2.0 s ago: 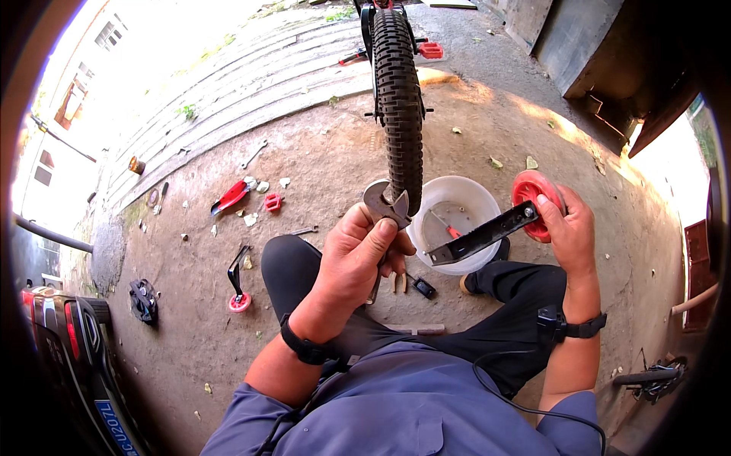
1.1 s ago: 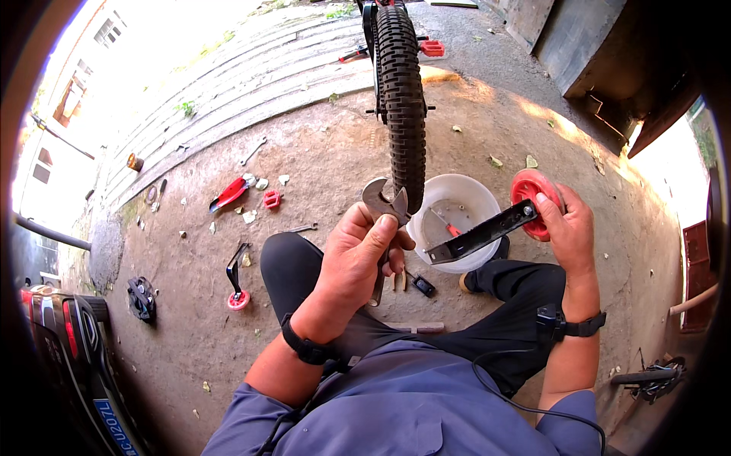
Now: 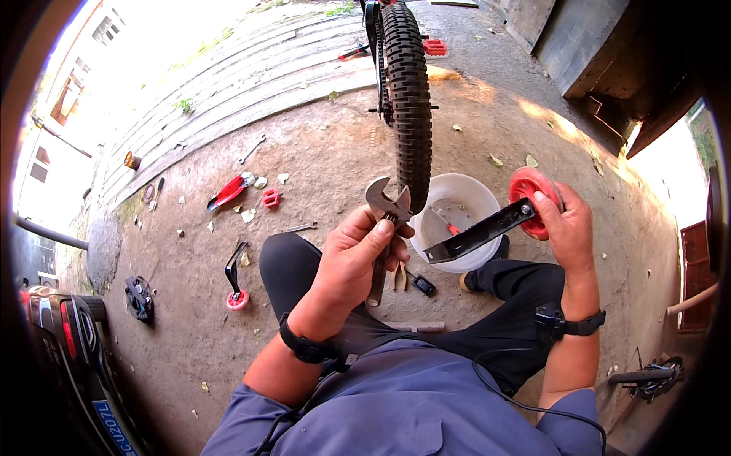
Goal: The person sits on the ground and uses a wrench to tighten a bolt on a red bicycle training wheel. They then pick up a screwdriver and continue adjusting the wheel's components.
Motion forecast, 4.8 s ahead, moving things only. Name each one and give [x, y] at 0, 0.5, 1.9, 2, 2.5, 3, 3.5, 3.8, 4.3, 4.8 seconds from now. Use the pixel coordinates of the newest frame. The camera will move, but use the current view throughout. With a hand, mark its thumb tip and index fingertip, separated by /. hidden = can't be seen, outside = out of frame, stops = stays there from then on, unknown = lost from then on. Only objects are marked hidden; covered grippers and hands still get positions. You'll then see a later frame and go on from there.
adjustable wrench: [386, 204] [366, 189] [375, 183] [374, 189] [390, 196] [450, 237] [474, 222] [474, 219] [477, 221] [459, 220]
red training wheel with black bracket: [525, 206] [525, 208] [526, 205] [524, 206] [503, 208] [500, 202] [494, 195] [494, 197] [498, 199] [505, 205]
left hand: [384, 218]/[399, 214] [369, 199]/[372, 207] [380, 190]/[386, 197] [381, 195]/[387, 202] [401, 210]/[410, 202] [449, 253]/[446, 255] [472, 240]/[458, 235] [478, 241]/[461, 241] [482, 242]/[468, 243] [462, 231]/[459, 236]
right hand: [538, 195]/[534, 184] [538, 197]/[536, 188] [537, 195]/[534, 184] [537, 196]/[534, 184] [513, 211]/[508, 187] [510, 203]/[510, 180] [504, 197]/[506, 187] [505, 197]/[507, 187] [509, 201]/[511, 189] [519, 199]/[519, 186]

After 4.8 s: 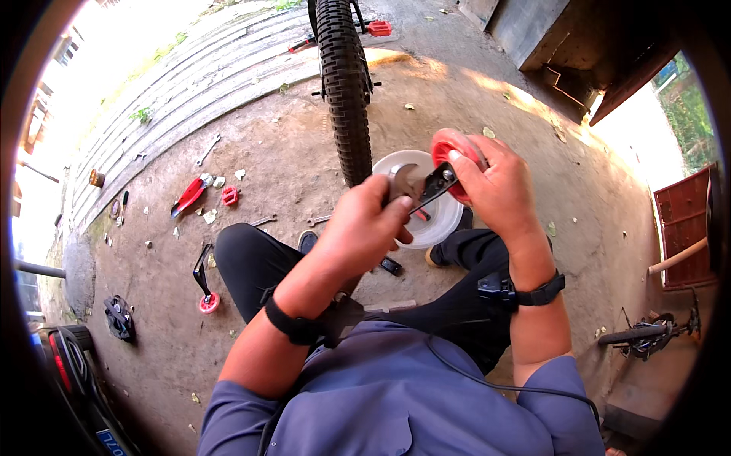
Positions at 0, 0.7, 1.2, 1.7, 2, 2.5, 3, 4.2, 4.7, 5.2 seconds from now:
adjustable wrench: [401, 186] [318, 158] [358, 178] [395, 191] [417, 186] [420, 181] [422, 180] [338, 173] [325, 163] [350, 182]
red training wheel with black bracket: [448, 165] [464, 168] [463, 167] [452, 166] [442, 163] [437, 156] [438, 155] [463, 165] [461, 162] [455, 163]
left hand: [404, 197]/[403, 202] [325, 166]/[334, 165] [366, 188]/[371, 193] [398, 202]/[391, 200] [420, 200]/[407, 202] [427, 197]/[416, 203] [432, 194]/[420, 203] [329, 170]/[335, 179] [331, 169]/[337, 173] [350, 197]/[361, 194]
right hand: [461, 158]/[460, 145] [479, 156]/[475, 147] [474, 156]/[474, 143] [463, 154]/[466, 142] [454, 153]/[457, 142] [448, 153]/[453, 147] [449, 153]/[453, 147] [474, 151]/[477, 144] [470, 155]/[469, 144] [465, 151]/[468, 142]

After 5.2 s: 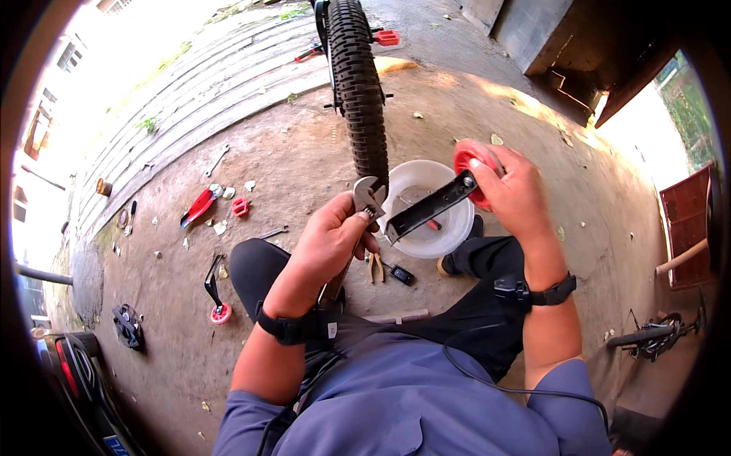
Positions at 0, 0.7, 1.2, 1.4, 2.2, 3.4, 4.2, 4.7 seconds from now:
adjustable wrench: [367, 198] [438, 202] [442, 198] [445, 197] [441, 202] [433, 197] stops
red training wheel with black bracket: [469, 178] [452, 169] [454, 164] [457, 162] [455, 167] [450, 164] [449, 165] [451, 170]
left hand: [367, 213]/[377, 210] [432, 220]/[420, 216] [435, 218]/[424, 215] [438, 217]/[426, 214] [434, 219]/[425, 213] [424, 214]/[420, 200] [434, 213]/[433, 218] [435, 214]/[434, 223]
right hand: [479, 166]/[481, 156] [462, 173]/[463, 167] [462, 169]/[464, 167] [463, 167]/[465, 166] [461, 173]/[460, 170] [453, 167]/[457, 170] [456, 167]/[458, 169] [460, 175]/[464, 170]

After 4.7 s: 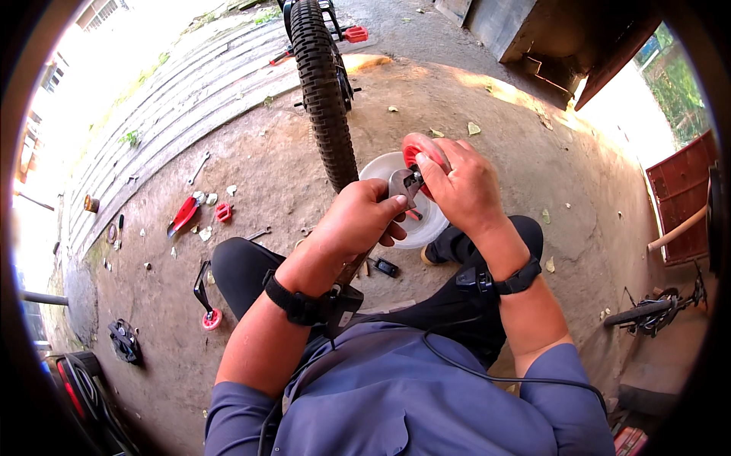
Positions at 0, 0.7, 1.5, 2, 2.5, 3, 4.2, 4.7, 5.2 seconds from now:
adjustable wrench: [400, 186] [400, 184] [400, 181] [400, 182] [398, 188] [388, 194] [382, 209] [377, 219] [368, 245]
red training wheel with black bracket: [416, 154] [416, 155] [417, 155] [415, 157] [411, 157] [409, 162] [448, 176] [424, 185] [431, 181]
left hand: [404, 199]/[405, 209] [406, 198]/[402, 208] [399, 198]/[387, 198] [398, 202]/[386, 200] [404, 204]/[401, 210] [396, 206]/[394, 210] [372, 224]/[380, 201] [370, 226]/[380, 234] [366, 268]/[369, 266]
right hand: [424, 158]/[429, 153] [423, 157]/[428, 151] [426, 153]/[432, 152] [423, 157]/[430, 154] [419, 160]/[418, 145] [408, 171]/[400, 148] [449, 163]/[451, 154] [432, 195]/[427, 176] [440, 184]/[442, 166]

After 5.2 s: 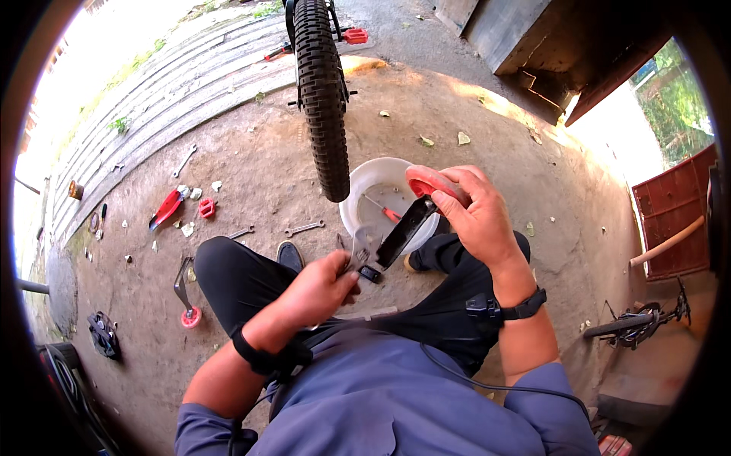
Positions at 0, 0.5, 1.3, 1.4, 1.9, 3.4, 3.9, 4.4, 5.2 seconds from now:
adjustable wrench: [359, 251] [397, 243] [404, 229] [404, 228] [409, 228] [395, 223] [400, 222] [405, 220] [402, 214]
red training wheel with black bracket: [428, 190] [428, 188] [421, 191] [420, 191] [423, 191] [406, 186] [411, 185] [415, 181] [405, 175]
left hand: [356, 275]/[358, 272] [388, 263]/[395, 276] [394, 247]/[407, 260] [397, 247]/[408, 259] [400, 243]/[407, 264] [386, 230]/[404, 250] [387, 226]/[413, 248] [397, 228]/[415, 246] [395, 223]/[400, 244]
right hand: [438, 194]/[440, 176] [436, 197]/[439, 176] [427, 206]/[428, 179] [427, 208]/[429, 179] [432, 208]/[430, 181] [418, 198]/[402, 170] [422, 198]/[411, 169] [428, 200]/[424, 171] [426, 202]/[419, 166]

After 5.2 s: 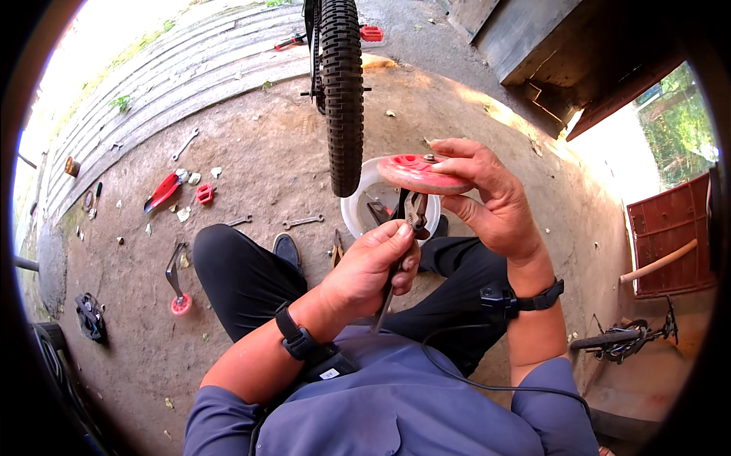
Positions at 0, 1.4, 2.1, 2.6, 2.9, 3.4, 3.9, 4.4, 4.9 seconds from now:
adjustable wrench: [415, 214] [421, 266] [383, 235] [376, 232] [375, 230] [375, 229] [375, 230] [377, 232] [425, 265]
red training wheel with black bracket: [423, 176] [415, 193] [372, 207] [365, 207] [362, 204] [362, 203] [366, 205] [365, 207] [336, 217]
left hand: [408, 223]/[410, 244] [396, 228]/[367, 175] [370, 216]/[371, 192] [365, 217]/[365, 191] [367, 213]/[360, 185] [371, 208]/[357, 184] [376, 208]/[363, 190] [375, 211]/[358, 188] [336, 217]/[322, 188]
right hand: [441, 204]/[439, 168] [414, 218]/[399, 210] [365, 242]/[379, 206] [357, 237]/[371, 211] [358, 236]/[375, 210] [360, 235]/[378, 208] [367, 235]/[382, 214] [368, 241]/[381, 217] [416, 233]/[405, 224]

